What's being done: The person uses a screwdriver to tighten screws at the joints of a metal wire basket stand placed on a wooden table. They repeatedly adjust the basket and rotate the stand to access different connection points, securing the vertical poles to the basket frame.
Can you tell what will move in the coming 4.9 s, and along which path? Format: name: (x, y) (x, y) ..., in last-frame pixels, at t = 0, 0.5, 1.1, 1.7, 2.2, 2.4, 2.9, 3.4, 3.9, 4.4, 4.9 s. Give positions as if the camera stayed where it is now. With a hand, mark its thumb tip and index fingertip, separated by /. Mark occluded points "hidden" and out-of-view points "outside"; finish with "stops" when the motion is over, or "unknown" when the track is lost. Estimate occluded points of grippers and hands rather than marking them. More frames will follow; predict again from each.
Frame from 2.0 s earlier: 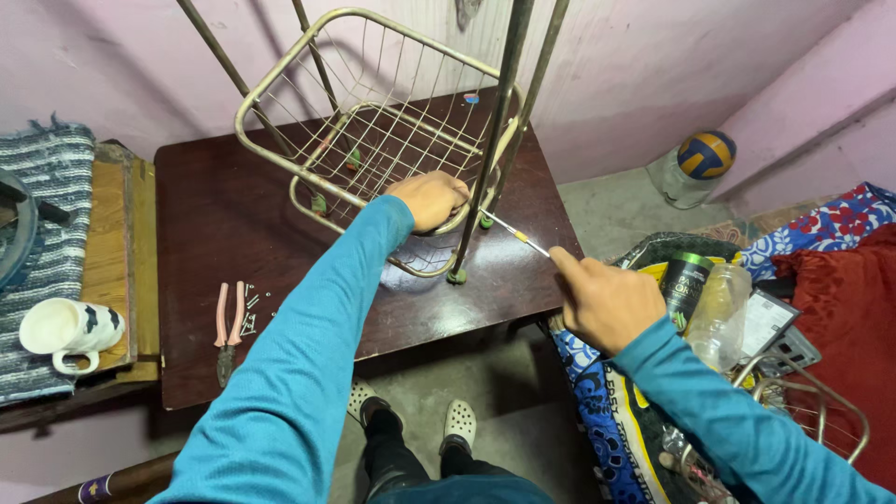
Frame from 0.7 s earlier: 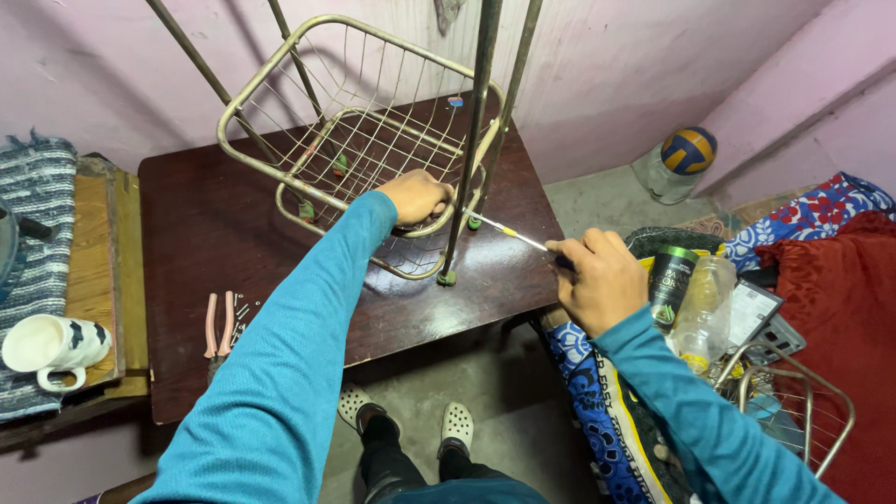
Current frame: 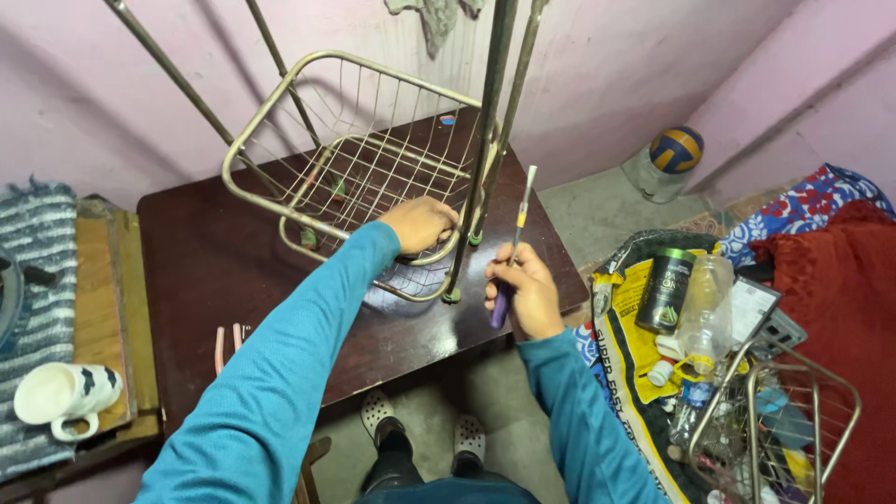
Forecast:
metal wire basket stand: (367, 160) (367, 154) (372, 158) (365, 155) (356, 154) (360, 157) (361, 150) (359, 154) (352, 150) (360, 141) (363, 145)
purple-handled screwdriver: (514, 248) (499, 250) (493, 247) (491, 245) (499, 237) (504, 240) (501, 250) (500, 253) (504, 249) (508, 250) (524, 286)
left hand: (451, 228)/(461, 229) (454, 230)/(452, 234) (457, 220)/(461, 236) (452, 209)/(437, 235) (377, 240)/(377, 229) (299, 290)/(299, 278) (293, 341)/(292, 336) (396, 277)/(388, 273) (459, 256)/(434, 235) (462, 239)/(452, 222) (475, 245)/(447, 208)
right hand: (497, 266)/(501, 256) (478, 252)/(483, 243) (465, 242)/(472, 233) (463, 243)/(469, 234) (465, 240)/(467, 241) (471, 241)/(473, 241) (473, 249)/(474, 248) (468, 251)/(475, 242) (493, 266)/(486, 241) (504, 269)/(497, 245) (538, 310)/(529, 294)

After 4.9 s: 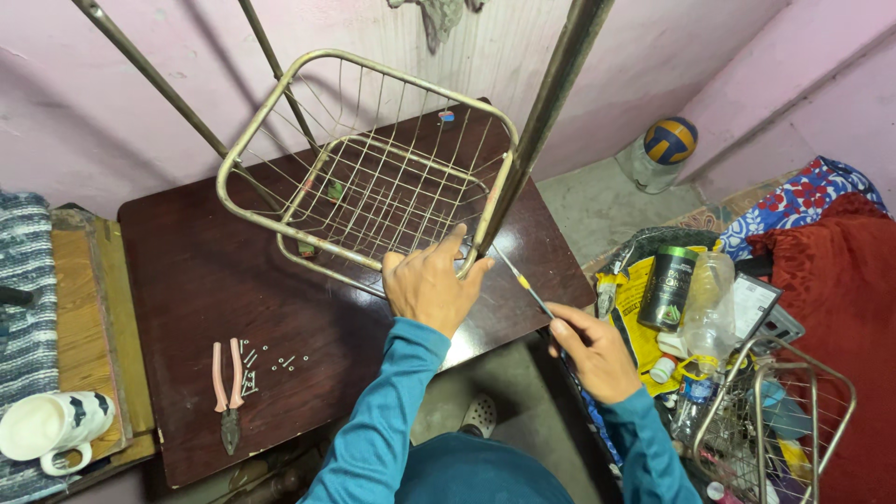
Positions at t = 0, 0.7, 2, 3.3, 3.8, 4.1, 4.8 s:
metal wire basket stand: (374, 161) (375, 158) (381, 146) (358, 149) stops
purple-handled screwdriver: (538, 300) (540, 297) (510, 310) (500, 303) (495, 301) (501, 300) (503, 298)
left hand: (491, 263)/(461, 224) (488, 258)/(468, 233) (461, 256)/(450, 236) (443, 254)/(434, 239) (444, 256)/(436, 242) (447, 256)/(427, 239) (443, 258)/(440, 219)
right hand: (553, 324)/(542, 307) (557, 325)/(550, 304) (533, 337)/(517, 321) (519, 332)/(509, 312) (512, 330)/(513, 309) (515, 334)/(516, 312) (521, 330)/(520, 307)

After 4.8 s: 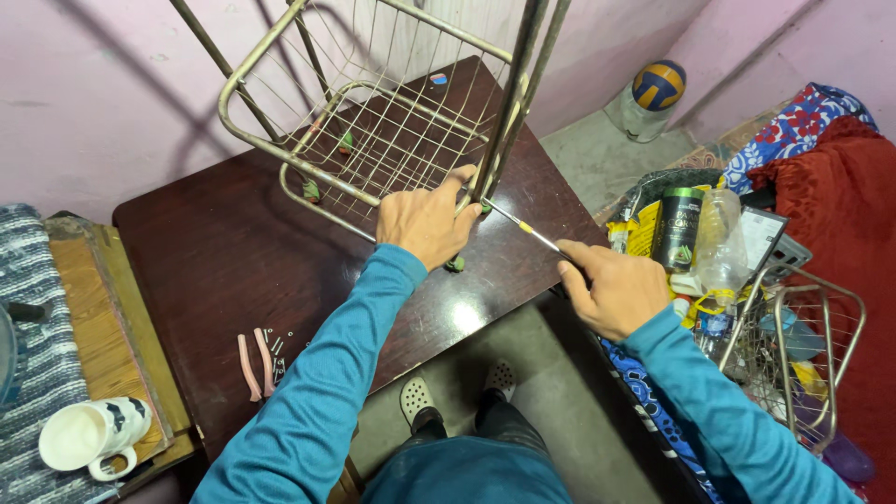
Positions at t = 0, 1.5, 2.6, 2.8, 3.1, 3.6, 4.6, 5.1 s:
purple-handled screwdriver: (543, 239) (544, 236) (536, 246) (538, 244) (541, 241) (545, 236) (489, 181) (524, 251)
left hand: (476, 209)/(467, 170) (479, 207)/(469, 191) (472, 206)/(467, 175) (474, 205)/(468, 174) (475, 204)/(467, 174) (477, 207)/(461, 173) (469, 208)/(458, 189) (470, 210)/(442, 189)
right hand: (565, 267)/(561, 246) (578, 273)/(561, 239) (557, 274)/(547, 252) (553, 272)/(538, 245) (559, 273)/(561, 249) (569, 263)/(574, 250) (470, 207)/(478, 197) (514, 285)/(512, 253)

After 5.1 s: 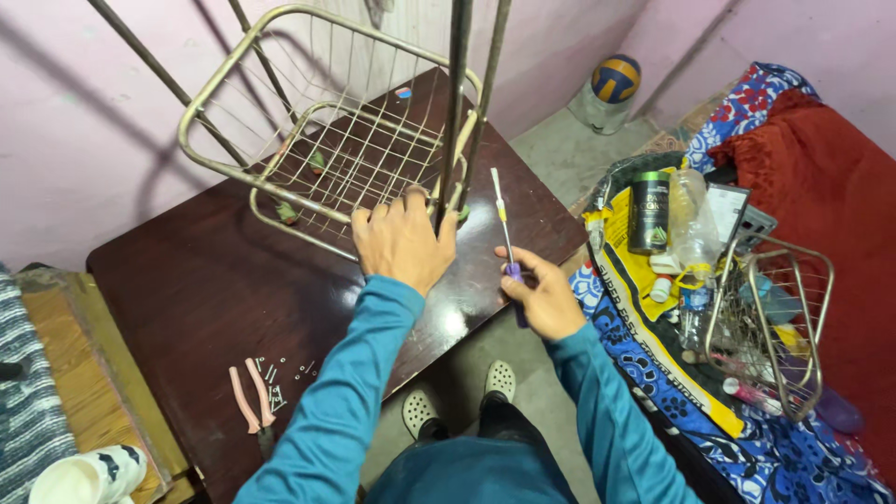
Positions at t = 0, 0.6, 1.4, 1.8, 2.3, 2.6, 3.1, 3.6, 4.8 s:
purple-handled screwdriver: (508, 249) (501, 242) (504, 196) (462, 177) (456, 163) (465, 177) (467, 173) (462, 158) (454, 172)
left hand: (451, 215)/(421, 198) (449, 207)/(429, 219) (457, 201)/(435, 217) (447, 207)/(435, 213) (441, 206)/(434, 213) (447, 207)/(434, 213) (445, 207)/(434, 207) stops
right hand: (502, 283)/(496, 253) (514, 267)/(505, 251) (500, 230)/(499, 233) (454, 201)/(456, 199) (444, 203)/(452, 198) (453, 200)/(459, 200) (456, 196)/(456, 205) (449, 202)/(456, 197) (451, 201)/(458, 195)

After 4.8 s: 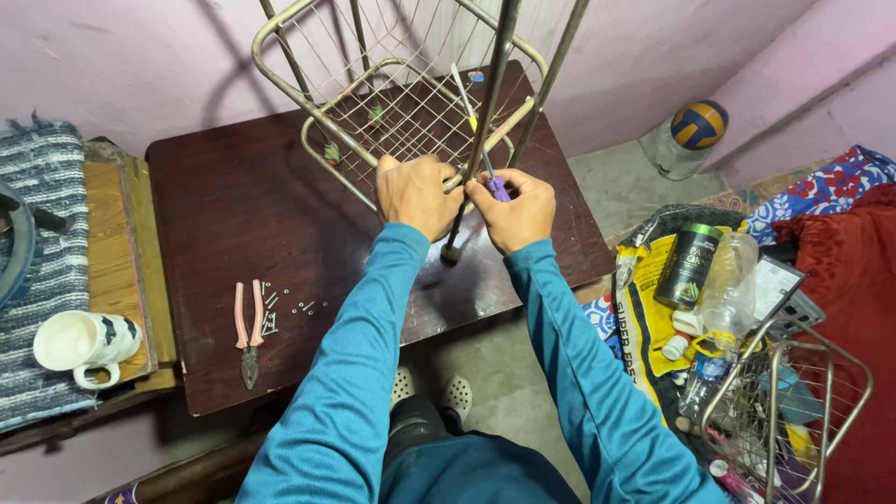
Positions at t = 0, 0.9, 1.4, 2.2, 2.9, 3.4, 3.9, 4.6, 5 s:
metal wire basket stand: (405, 78) (403, 76) (401, 62) (396, 62) stops
purple-handled screwdriver: (486, 157) (503, 193) (501, 249) (492, 246) (501, 235) (504, 237) (493, 244) stops
left hand: (469, 184)/(455, 183) (473, 191)/(450, 187) (457, 186)/(439, 179) (455, 182)/(434, 183) stops
right hand: (473, 185)/(482, 182) (498, 209)/(490, 217) (515, 280)/(510, 276) (504, 280)/(504, 270) (511, 266)/(518, 258) (513, 264)/(518, 252) (501, 272)/(491, 258) (497, 267)/(498, 235) (501, 265)/(492, 262)

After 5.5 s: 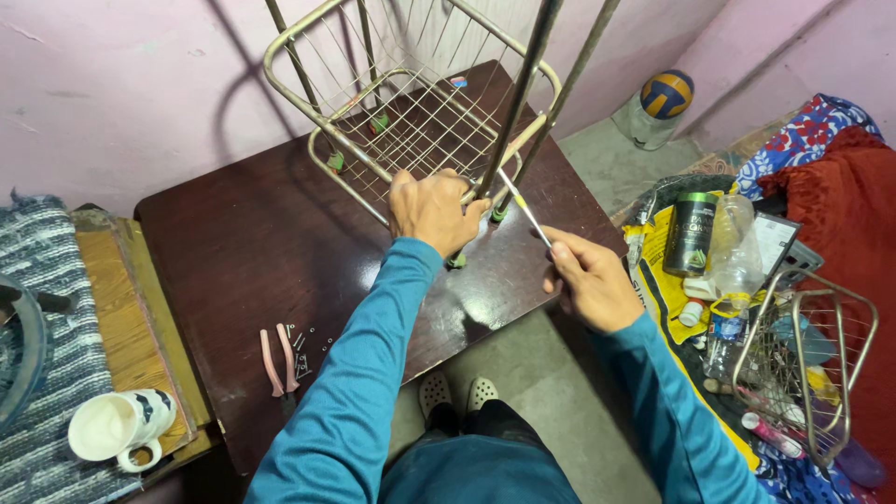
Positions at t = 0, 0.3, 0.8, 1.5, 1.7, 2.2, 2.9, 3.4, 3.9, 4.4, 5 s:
metal wire basket stand: (413, 91) (416, 90) (412, 91) (413, 90) (411, 92) (415, 94) (413, 94) (414, 93) (415, 94) (420, 100) (420, 114)
purple-handled screwdriver: (536, 227) (540, 251) (536, 251) (536, 246) (535, 246) (543, 246) (540, 249) (536, 254) (514, 251) (553, 261) (553, 277)
left hand: (487, 203)/(466, 205) (489, 204)/(466, 184) (487, 202)/(471, 179) (486, 200)/(469, 194) (485, 200)/(470, 192) (483, 201)/(468, 190) (481, 202)/(467, 186) (482, 199)/(469, 187) (491, 202)/(473, 179) (509, 203)/(486, 181) (509, 231)/(503, 189)
right hand: (554, 249)/(536, 235) (558, 278)/(544, 267) (554, 274)/(542, 259) (554, 270)/(544, 255) (554, 269)/(544, 255) (558, 271)/(555, 253) (560, 273)/(554, 254) (550, 291)/(543, 259) (536, 280)/(519, 262) (576, 291)/(567, 279) (568, 310)/(552, 294)

